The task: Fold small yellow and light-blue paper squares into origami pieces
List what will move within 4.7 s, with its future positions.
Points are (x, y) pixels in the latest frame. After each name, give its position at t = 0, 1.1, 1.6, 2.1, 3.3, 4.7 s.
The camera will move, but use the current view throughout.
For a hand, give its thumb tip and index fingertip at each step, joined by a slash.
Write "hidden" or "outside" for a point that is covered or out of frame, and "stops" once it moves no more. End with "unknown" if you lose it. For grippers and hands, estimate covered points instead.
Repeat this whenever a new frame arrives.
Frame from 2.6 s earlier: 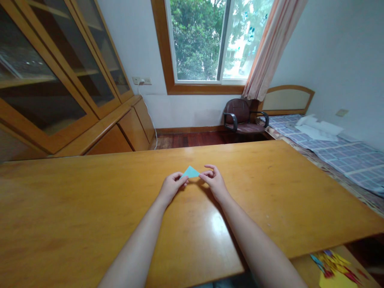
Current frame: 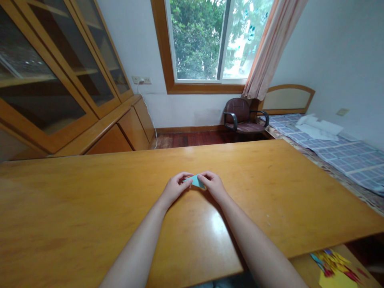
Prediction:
light-blue origami paper: (196, 182) (193, 176) (193, 180) (193, 182) (189, 178) (196, 178)
left hand: (192, 181)/(193, 177) (190, 177)/(191, 175) (190, 179)/(190, 180) (191, 179)/(190, 182) (186, 176)/(185, 179) (183, 173)/(183, 175)
right hand: (199, 177)/(198, 180) (196, 180)/(194, 179) (197, 178)/(197, 179) (197, 179)/(197, 180) (204, 172)/(205, 175) (201, 175)/(202, 179)

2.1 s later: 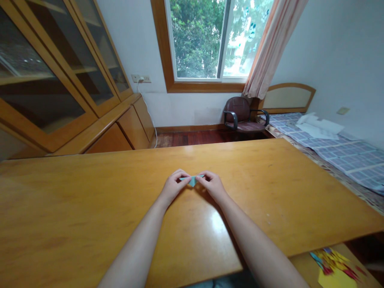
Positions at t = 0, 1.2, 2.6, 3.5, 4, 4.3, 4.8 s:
left hand: (191, 178)/(190, 181) (185, 175)/(184, 178) (182, 172)/(183, 174) (183, 172)/(184, 177) (188, 175)/(188, 173) stops
right hand: (197, 178)/(197, 180) (204, 171)/(205, 174) (201, 174)/(202, 178) (204, 171)/(205, 180) (203, 172)/(204, 180) (203, 172)/(201, 165) (199, 175)/(196, 175)

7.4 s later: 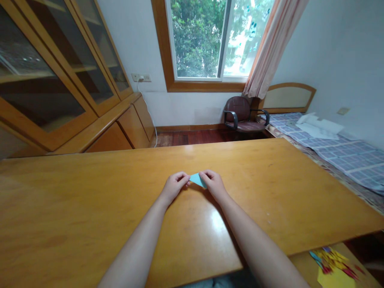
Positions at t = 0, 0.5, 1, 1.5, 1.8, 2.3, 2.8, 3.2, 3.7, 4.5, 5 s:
right hand: (200, 173)/(199, 179) (200, 173)/(200, 179) (202, 170)/(199, 177) (196, 177)/(196, 180) (195, 178)/(196, 181) (195, 179)/(196, 182) (197, 177)/(197, 179) (195, 180)/(195, 181) (197, 179)/(197, 181) stops

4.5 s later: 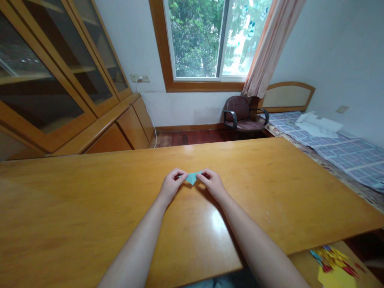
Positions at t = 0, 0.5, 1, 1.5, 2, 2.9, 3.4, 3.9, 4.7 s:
light-blue origami paper: (192, 178) (193, 180) (199, 173) (195, 177) (194, 182) (190, 178) (194, 177) (194, 174) (192, 173)
right hand: (198, 175)/(198, 178) (197, 176)/(198, 181) (206, 169)/(207, 175) (200, 173)/(201, 178) (196, 179)/(195, 180) (203, 171)/(201, 173) (201, 172)/(200, 176) (204, 170)/(203, 174) (203, 170)/(202, 168)

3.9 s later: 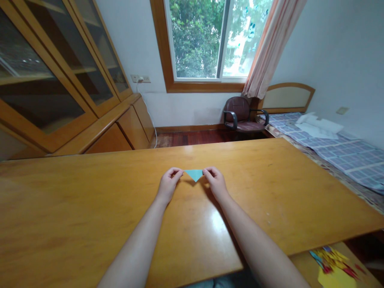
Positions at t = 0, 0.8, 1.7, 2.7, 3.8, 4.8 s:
left hand: (183, 172)/(182, 174) (185, 172)/(184, 174) (185, 171)/(183, 172) (188, 174)/(187, 174) (189, 174)/(192, 171) (191, 182)/(190, 169)
right hand: (204, 171)/(203, 174) (203, 171)/(202, 169) (198, 176)/(199, 173) (198, 177)/(203, 165) (197, 179)/(198, 166) (198, 177)/(201, 168)

